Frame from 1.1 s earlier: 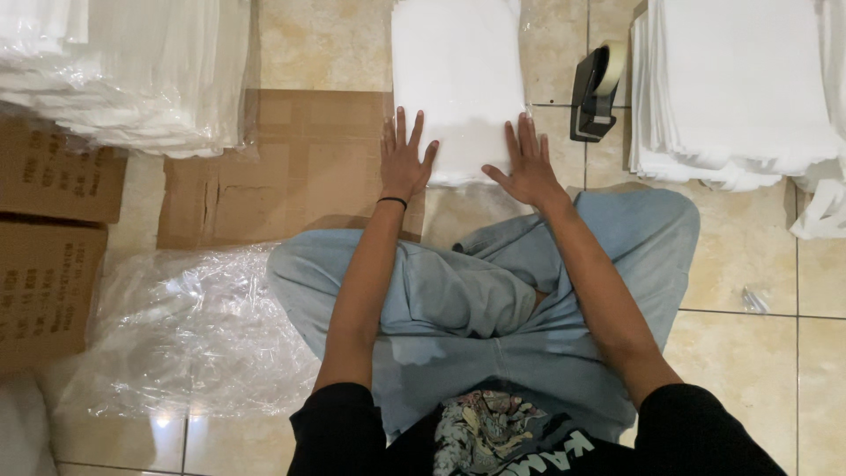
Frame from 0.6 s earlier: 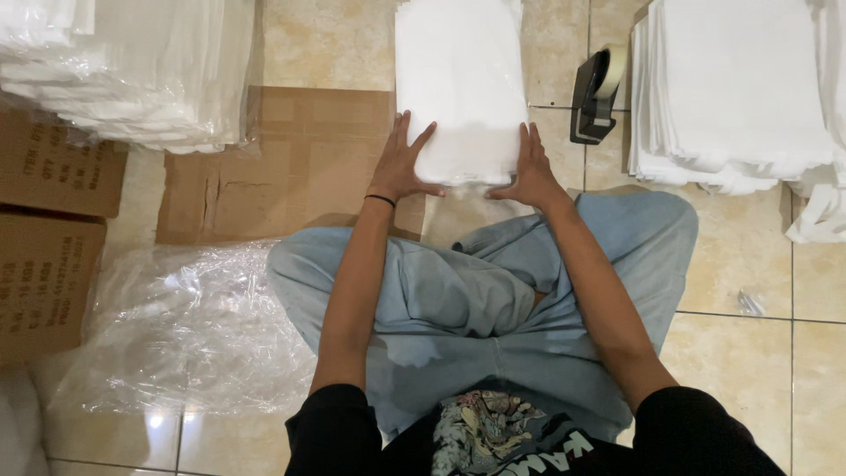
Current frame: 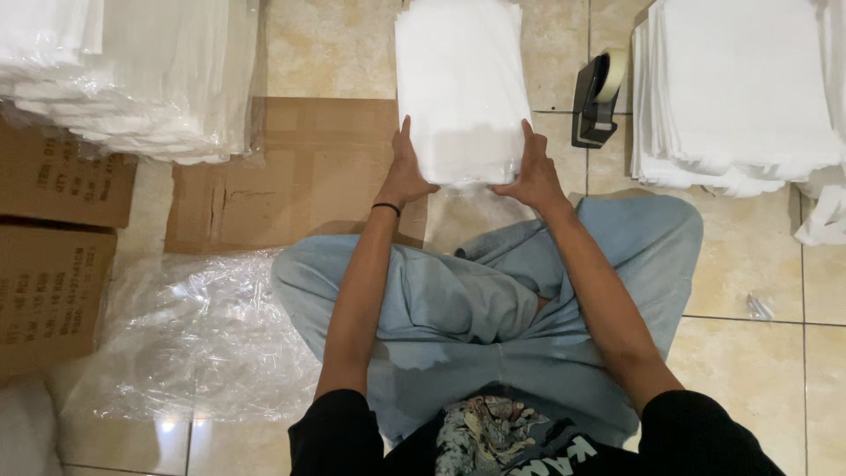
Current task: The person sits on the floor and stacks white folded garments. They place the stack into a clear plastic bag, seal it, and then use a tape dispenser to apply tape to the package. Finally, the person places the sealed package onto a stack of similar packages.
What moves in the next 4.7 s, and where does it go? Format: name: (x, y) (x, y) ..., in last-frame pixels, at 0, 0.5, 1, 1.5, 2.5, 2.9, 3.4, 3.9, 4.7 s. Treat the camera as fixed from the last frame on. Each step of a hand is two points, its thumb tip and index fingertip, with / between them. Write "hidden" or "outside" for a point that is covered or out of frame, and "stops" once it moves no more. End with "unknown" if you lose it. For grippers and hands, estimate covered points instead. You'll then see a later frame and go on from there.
white folded garments in clear plastic bag: (463, 93) (466, 94) (474, 102) (481, 116) (483, 117) (477, 114) (470, 119) (468, 127) outside
left hand: (439, 190)/(405, 117) (392, 101)/(381, 95) (409, 45)/(410, 38) (406, 68)/(411, 66) (389, 76)/(364, 80) (380, 129)/(383, 127) (405, 132)/(400, 136) (418, 132)/(410, 134) outside
right hand: (487, 191)/(524, 120) (529, 112)/(537, 111) (543, 45)/(550, 39) (531, 57)/(548, 42) (547, 60)/(556, 55) (546, 107)/(543, 105) (518, 111)/(510, 125) (507, 106)/(501, 112) outside

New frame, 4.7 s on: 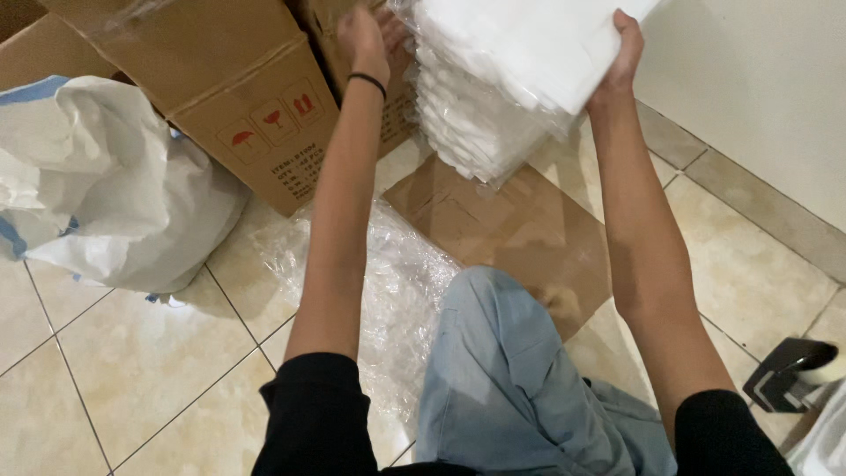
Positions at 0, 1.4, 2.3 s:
white folded garments in clear plastic bag: (526, 26) outside outside
left hand: (364, 8)/(367, 6) (453, 14)/(426, 3) (448, 26)/(422, 18)
right hand: (618, 13)/(592, 9) outside outside

